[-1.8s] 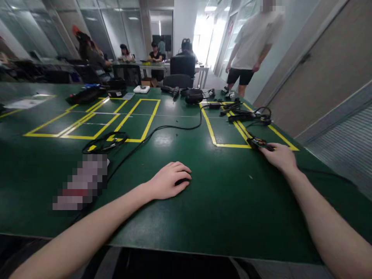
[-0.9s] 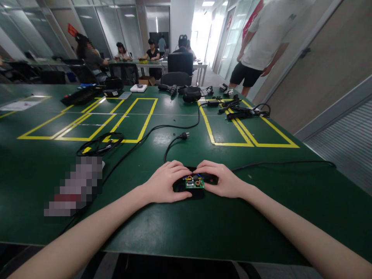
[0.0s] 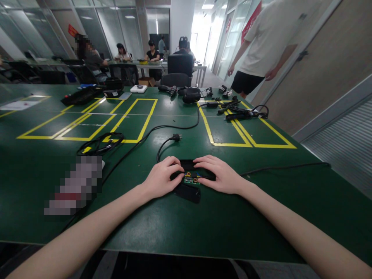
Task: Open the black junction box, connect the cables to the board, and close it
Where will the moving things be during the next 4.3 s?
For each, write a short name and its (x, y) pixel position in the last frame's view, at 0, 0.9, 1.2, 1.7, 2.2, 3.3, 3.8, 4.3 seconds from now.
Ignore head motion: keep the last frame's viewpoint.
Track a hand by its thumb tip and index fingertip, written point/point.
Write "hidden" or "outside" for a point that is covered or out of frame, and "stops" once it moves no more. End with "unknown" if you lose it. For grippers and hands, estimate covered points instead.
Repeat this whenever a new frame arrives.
green circuit board with attached black power cables: (192, 179) (188, 171) (188, 170) (188, 169) (189, 169) (191, 180) (191, 175) (191, 176)
black junction box base: (188, 193) (188, 182) (189, 181) (189, 180) (191, 182) (191, 182) (191, 178) (191, 179)
left hand: (182, 174)/(184, 174) (180, 168)/(183, 166) (180, 168)/(183, 166) (180, 167)/(182, 164) (180, 167)/(182, 165) (177, 178)/(179, 179) (178, 174)/(182, 173) (180, 175)/(184, 175)
right hand: (197, 180)/(192, 170) (197, 176)/(188, 173) (197, 173)/(188, 171) (195, 174)/(185, 168) (198, 172)/(192, 167) (207, 176)/(203, 178) (207, 173)/(201, 173) (202, 181)/(202, 175)

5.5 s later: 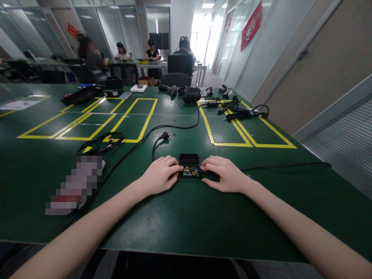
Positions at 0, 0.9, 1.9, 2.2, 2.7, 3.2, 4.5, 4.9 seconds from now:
black junction box lid: (189, 159) (190, 162) (192, 162) (192, 162) (192, 164) (192, 167) (193, 171) (191, 172)
left hand: (177, 174)/(183, 172) (184, 179)/(185, 174) (183, 178)/(190, 171) (183, 179)/(190, 171) (183, 179)/(190, 173) (184, 179)/(189, 175) (184, 174)/(182, 173) (189, 177)/(189, 170)
right hand: (202, 178)/(202, 175) (200, 166)/(195, 169) (200, 167)/(194, 158) (200, 167)/(195, 159) (200, 166)/(197, 160) (200, 168)/(198, 166) (199, 180)/(193, 172) (196, 178)/(192, 171)

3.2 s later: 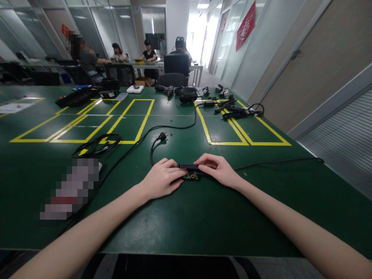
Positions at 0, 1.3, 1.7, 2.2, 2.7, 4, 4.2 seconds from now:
black junction box base: (191, 178) (190, 177) (188, 177) (186, 181) (191, 181) (208, 157) (233, 134)
black junction box lid: (189, 167) (190, 171) (188, 172) (186, 176) (191, 175) (209, 152) (234, 131)
left hand: (181, 179)/(186, 175) (182, 174)/(179, 174) (187, 177)/(186, 170) (192, 186)/(191, 168) (189, 182)/(189, 169) (181, 171)/(184, 159) (182, 177)/(185, 175)
right hand: (197, 168)/(196, 166) (197, 180)/(191, 172) (194, 178)/(189, 171) (192, 182)/(193, 185) (193, 183)/(188, 172) (211, 157)/(203, 148) (236, 136)/(232, 132)

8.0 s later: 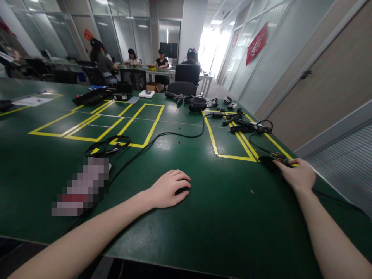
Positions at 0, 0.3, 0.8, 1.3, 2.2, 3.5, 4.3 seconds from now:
green circuit board with attached black power cables: hidden (251, 156) (196, 186) (194, 187) (192, 186) (190, 181) (189, 178)
black junction box base: hidden (245, 164) (203, 214) (203, 214) (203, 214) (194, 198) (191, 189)
black junction box lid: hidden hidden (189, 189) (188, 188) (191, 167) stops
left hand: (188, 193)/(190, 190) (188, 193)/(191, 191) (193, 199)/(190, 188) (193, 198)/(191, 184) (181, 185)/(188, 181) (180, 180)/(183, 168) (179, 178)/(183, 168)

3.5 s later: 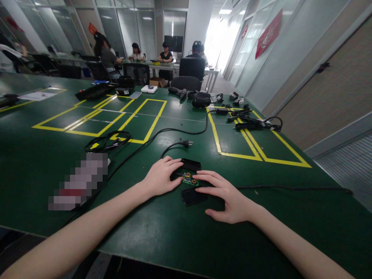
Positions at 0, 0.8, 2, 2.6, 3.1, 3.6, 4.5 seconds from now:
black junction box base: (194, 197) (191, 188) (192, 189) (192, 189) (192, 189) (192, 189) (192, 183)
left hand: (180, 177)/(184, 165) (179, 176)/(184, 165) (179, 173)/(182, 172) (179, 177)/(181, 178) (177, 182)/(180, 184) (177, 183)/(180, 185) (177, 179)/(182, 181)
right hand: (205, 209)/(193, 193) (201, 197)/(192, 188) (214, 177)/(209, 175) (217, 181)/(211, 179) (215, 184)/(210, 183) (213, 185)/(209, 184) (209, 183)/(200, 180)

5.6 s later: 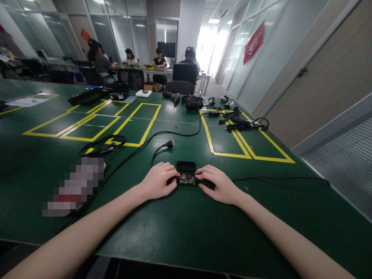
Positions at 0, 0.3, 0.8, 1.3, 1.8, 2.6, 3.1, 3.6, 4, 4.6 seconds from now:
black junction box base: (187, 182) (187, 184) (187, 184) (187, 184) (187, 184) (187, 184) (187, 184) (189, 183) (189, 183) (190, 190)
black junction box lid: (186, 166) (186, 166) (187, 169) (187, 168) (188, 168) (189, 169) (189, 174) (189, 177) (189, 179) (190, 185)
left hand: (175, 179)/(179, 179) (182, 188)/(182, 167) (180, 187)/(184, 172) (180, 187)/(184, 172) (180, 187)/(184, 173) (180, 187)/(185, 164) (180, 187)/(184, 169) (182, 182)/(186, 173) (186, 185)/(188, 176) (189, 189)/(191, 183)
right hand: (200, 183)/(196, 183) (202, 174)/(195, 163) (202, 175)/(193, 172) (202, 176)/(194, 173) (202, 175)/(195, 173) (204, 175)/(196, 175) (206, 177)/(203, 179) (202, 184)/(196, 175) (195, 184)/(193, 180) (193, 191)/(191, 186)

